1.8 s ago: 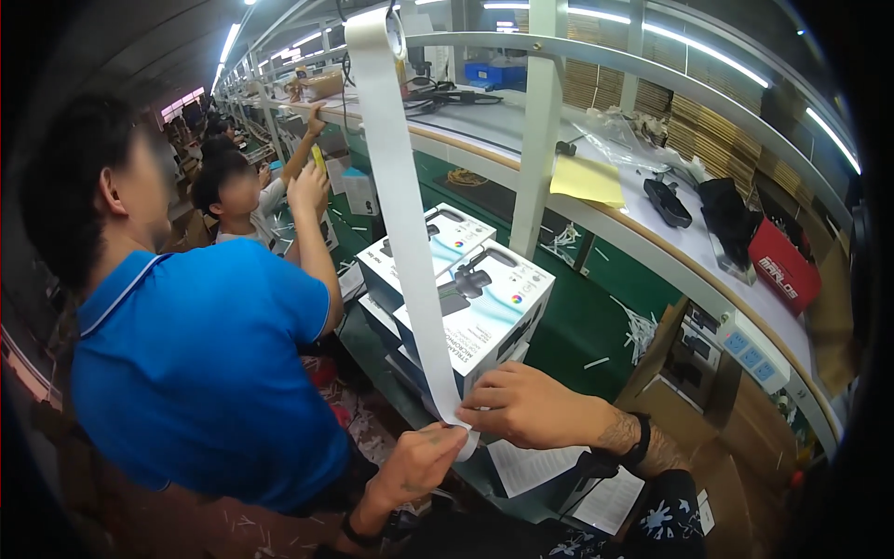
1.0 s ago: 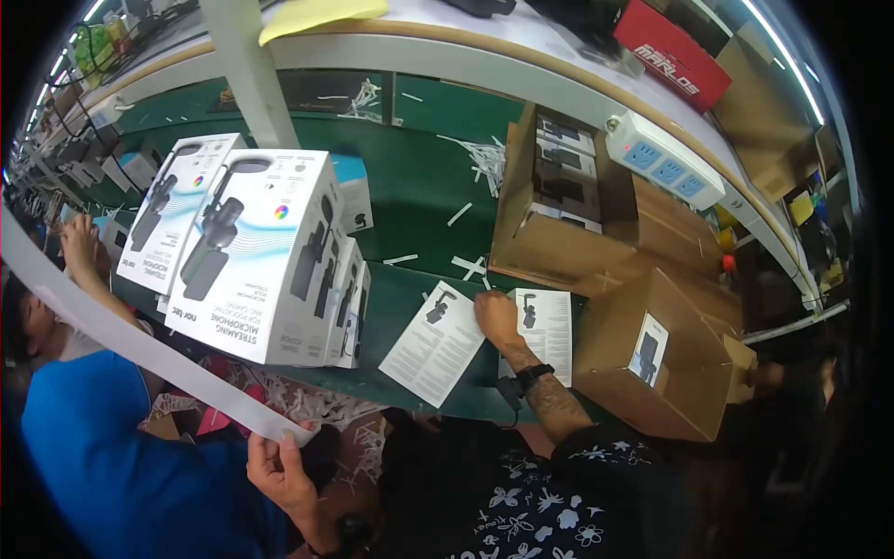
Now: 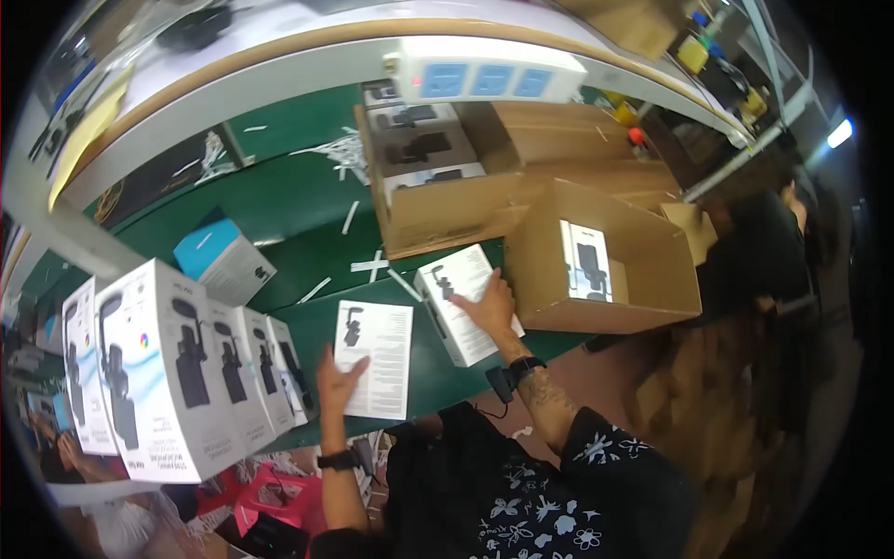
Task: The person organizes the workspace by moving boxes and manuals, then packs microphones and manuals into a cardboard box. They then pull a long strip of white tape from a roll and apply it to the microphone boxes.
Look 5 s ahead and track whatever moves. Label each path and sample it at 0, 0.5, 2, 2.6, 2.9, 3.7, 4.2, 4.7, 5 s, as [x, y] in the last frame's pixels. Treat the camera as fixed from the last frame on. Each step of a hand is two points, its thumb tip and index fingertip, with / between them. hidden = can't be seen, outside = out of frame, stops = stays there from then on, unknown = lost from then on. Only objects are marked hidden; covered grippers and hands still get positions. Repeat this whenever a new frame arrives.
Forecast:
white microphone box: [372, 359] [361, 377] [604, 204] [672, 225] [668, 243] [710, 253] [674, 259] [674, 261] [685, 233]
white microphone box: [468, 303] [435, 356] [628, 267] [608, 282] [599, 289] stops
brown cardboard carton: [603, 261] [603, 261] [603, 261] [603, 261] [603, 261] [603, 261] [603, 261] [637, 256] [581, 277]
left hand: [366, 363]/[347, 349] [336, 380]/[341, 374] [614, 250]/[557, 214] [657, 256]/[618, 211] [635, 215]/[649, 214] [630, 230]/[620, 222] [563, 188]/[548, 173] [499, 298]/[499, 298] [479, 318]/[476, 316]
right hand: [452, 303]/[499, 272] [457, 352]/[455, 342] [631, 286]/[654, 253] [707, 262]/[676, 233] [730, 276]/[702, 244] [671, 285]/[700, 252] [634, 285]/[658, 257] [634, 294]/[661, 266] [671, 277]/[687, 252]

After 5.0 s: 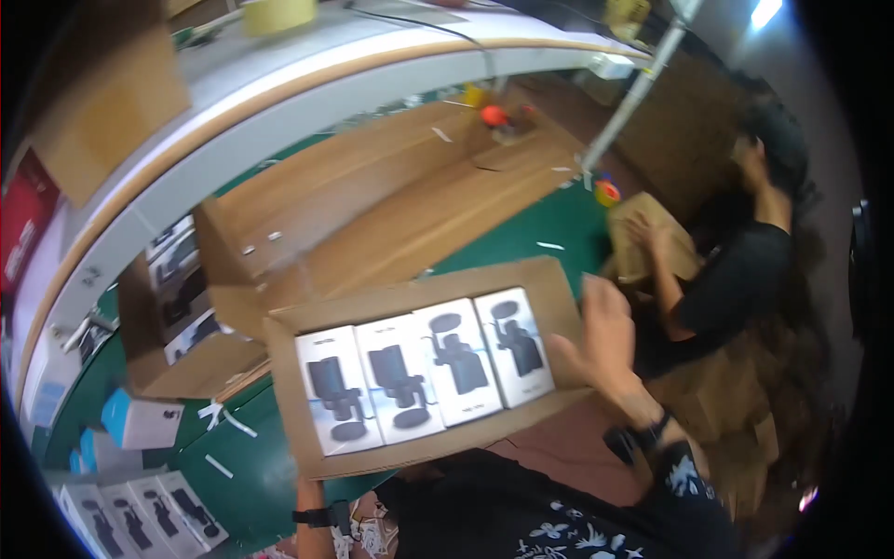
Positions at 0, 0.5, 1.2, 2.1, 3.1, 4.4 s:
brown cardboard carton: [426, 366] [493, 306] [574, 312] stops
white microphone box with blue top: [143, 421] [143, 421] [172, 436] [256, 452] [264, 463] [264, 463]
left hand: [305, 439]/[316, 428] [413, 402]/[409, 383] [183, 450]/[142, 421] unknown
right hand: [561, 347]/[589, 297] [587, 270]/[591, 253] [259, 491]/[252, 462] [234, 400]/[249, 383] unknown

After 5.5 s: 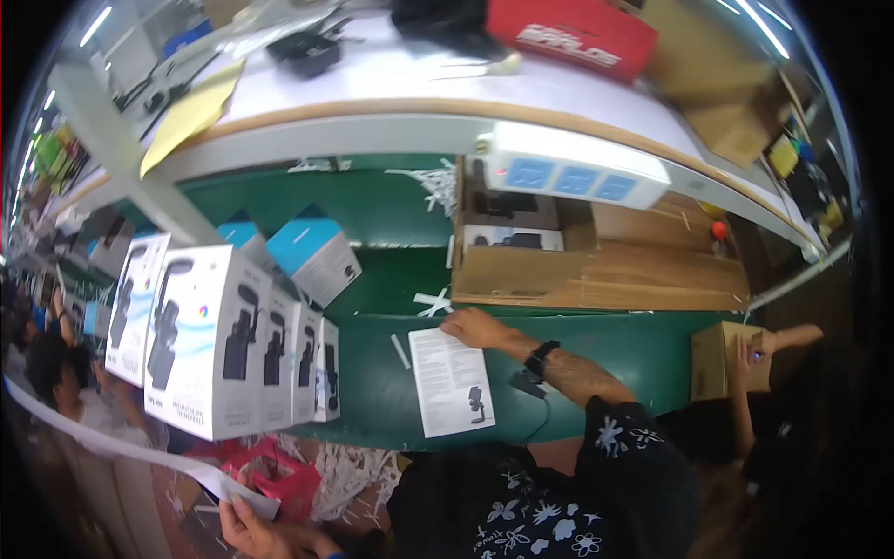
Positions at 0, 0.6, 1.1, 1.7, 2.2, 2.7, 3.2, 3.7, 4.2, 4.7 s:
long white sticker tape strip: [119, 447] [143, 231] [168, 416] [95, 401] [105, 363] [91, 384] [86, 394] [70, 383] [84, 394] [110, 439]
white microphone box with blue top: [450, 380] [439, 391] [432, 419] [425, 422] stops
left hand: [233, 494]/[225, 476] [254, 460]/[253, 443] [246, 470]/[235, 449] [229, 497]/[229, 480] [242, 488]/[246, 469] [251, 510]/[246, 499] [250, 498]/[252, 478] [262, 495]/[262, 495] [237, 485]/[240, 471] [242, 489]/[234, 469]
right hand: [442, 333]/[443, 328] [435, 363]/[446, 347] [456, 407]/[464, 392] [277, 451]/[238, 408] [402, 358]/[394, 334] [247, 499]/[210, 496] [313, 440]/[286, 438] [278, 501]/[250, 485] [253, 493]/[235, 479] [457, 360]/[456, 359]

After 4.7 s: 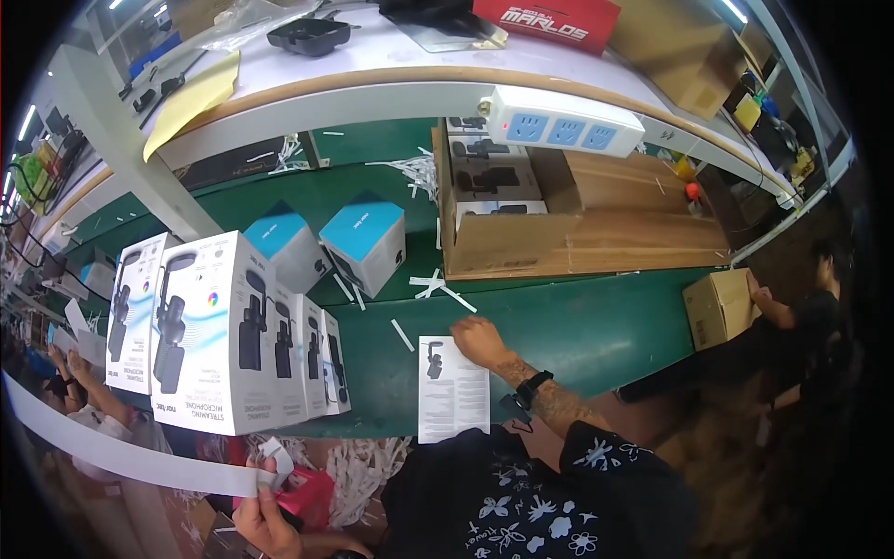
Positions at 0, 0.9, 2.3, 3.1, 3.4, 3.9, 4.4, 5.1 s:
long white sticker tape strip: [119, 456] [99, 427] [133, 360] [115, 406] [115, 418] [90, 431] [75, 415] [63, 388]
white microphone box with blue top: [453, 389] [441, 385] [505, 384] stops
left hand: [268, 487]/[256, 467] [284, 478]/[276, 458] [285, 481]/[298, 453] [272, 512]/[272, 484] [265, 525]/[246, 494] [274, 530]/[248, 508] [245, 521]/[228, 490] [258, 482]/[253, 473]
right hand: [461, 334]/[460, 333] [423, 382]/[426, 329] [312, 385]/[303, 380] [221, 488]/[243, 493] [226, 484]/[176, 472] [251, 514]/[215, 517] [248, 503]/[211, 499] [270, 485]/[244, 478]

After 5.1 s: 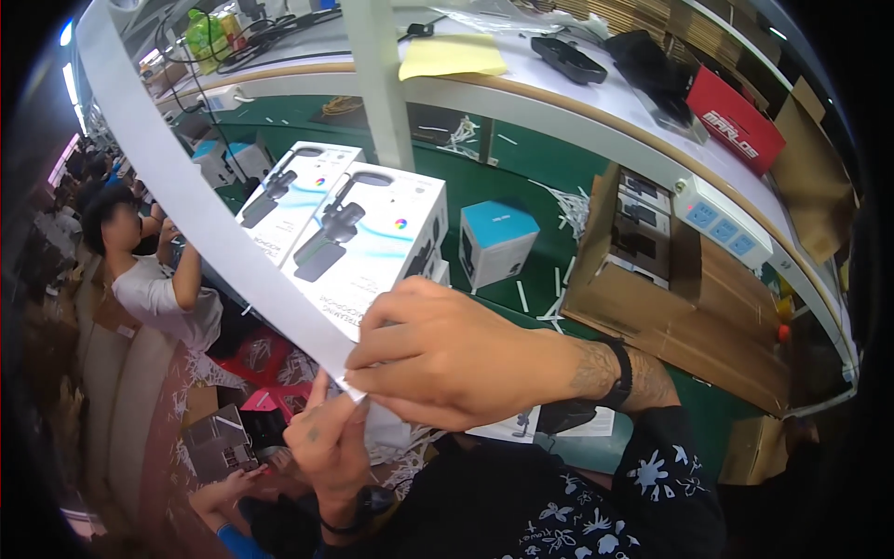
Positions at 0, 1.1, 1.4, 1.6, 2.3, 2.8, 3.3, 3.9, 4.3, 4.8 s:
long white sticker tape strip: [203, 217] [218, 230] [228, 220] [196, 260] [206, 305] [263, 234] [274, 271] [253, 287] [236, 278] [204, 264]
white microphone box with blue top: [506, 425] [506, 425] [506, 425] [506, 425] [506, 425] [497, 404] [501, 379] [576, 431] stops
left hand: [358, 398]/[360, 388] [386, 402]/[385, 400] [391, 398]/[392, 398] [348, 402]/[349, 403] [339, 407]/[335, 395] [356, 408]/[360, 400] [341, 421]/[345, 400] [369, 445]/[365, 430] [364, 441]/[359, 434] [370, 435]/[366, 431]
right hand: [391, 403]/[370, 387] [432, 389]/[400, 366] [429, 381]/[402, 360] [508, 300]/[498, 288] [528, 349]/[526, 345] [495, 388]/[489, 350] [519, 384]/[534, 384] [353, 410]/[354, 398] [379, 439]/[363, 425] [391, 437]/[368, 424]

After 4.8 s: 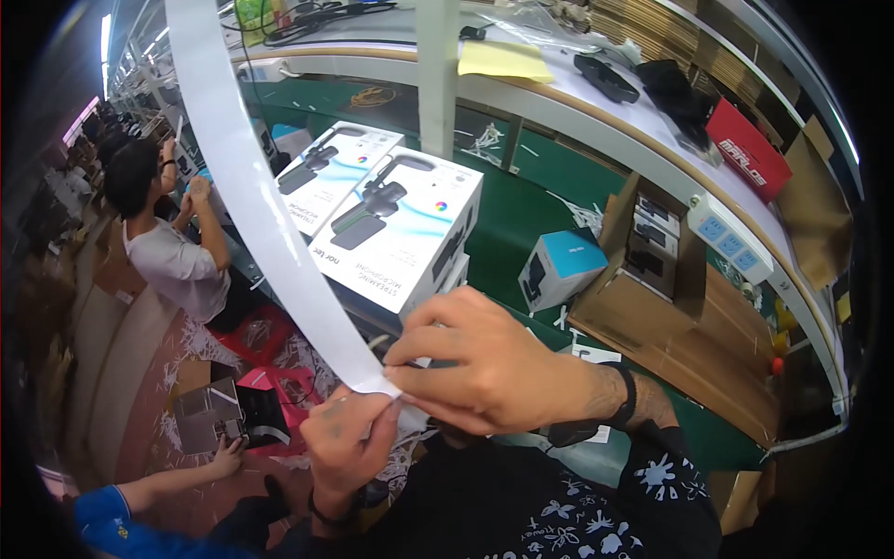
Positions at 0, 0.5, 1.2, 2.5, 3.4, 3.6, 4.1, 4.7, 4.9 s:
long white sticker tape strip: [254, 210] [276, 227] [238, 307] [293, 243] [317, 226] [317, 217] [301, 161] [231, 256] [224, 287]
white microphone box with blue top: [562, 270] [562, 270] [562, 270] [547, 273] [507, 399] stops
left hand: [394, 404]/[393, 398] [380, 400]/[378, 388] [346, 397]/[343, 386] [382, 409]/[379, 404] [380, 380]/[393, 357] [383, 379]/[391, 360] [405, 394]/[411, 383] [360, 405]/[360, 383] [368, 407]/[370, 383]
right hand: [422, 401]/[403, 385] [494, 327]/[480, 312] [540, 363]/[545, 356] [573, 294]/[552, 233] [419, 344]/[408, 318] [409, 368]/[386, 345] [430, 375]/[395, 367] [533, 309]/[529, 301] [529, 340]/[526, 335]

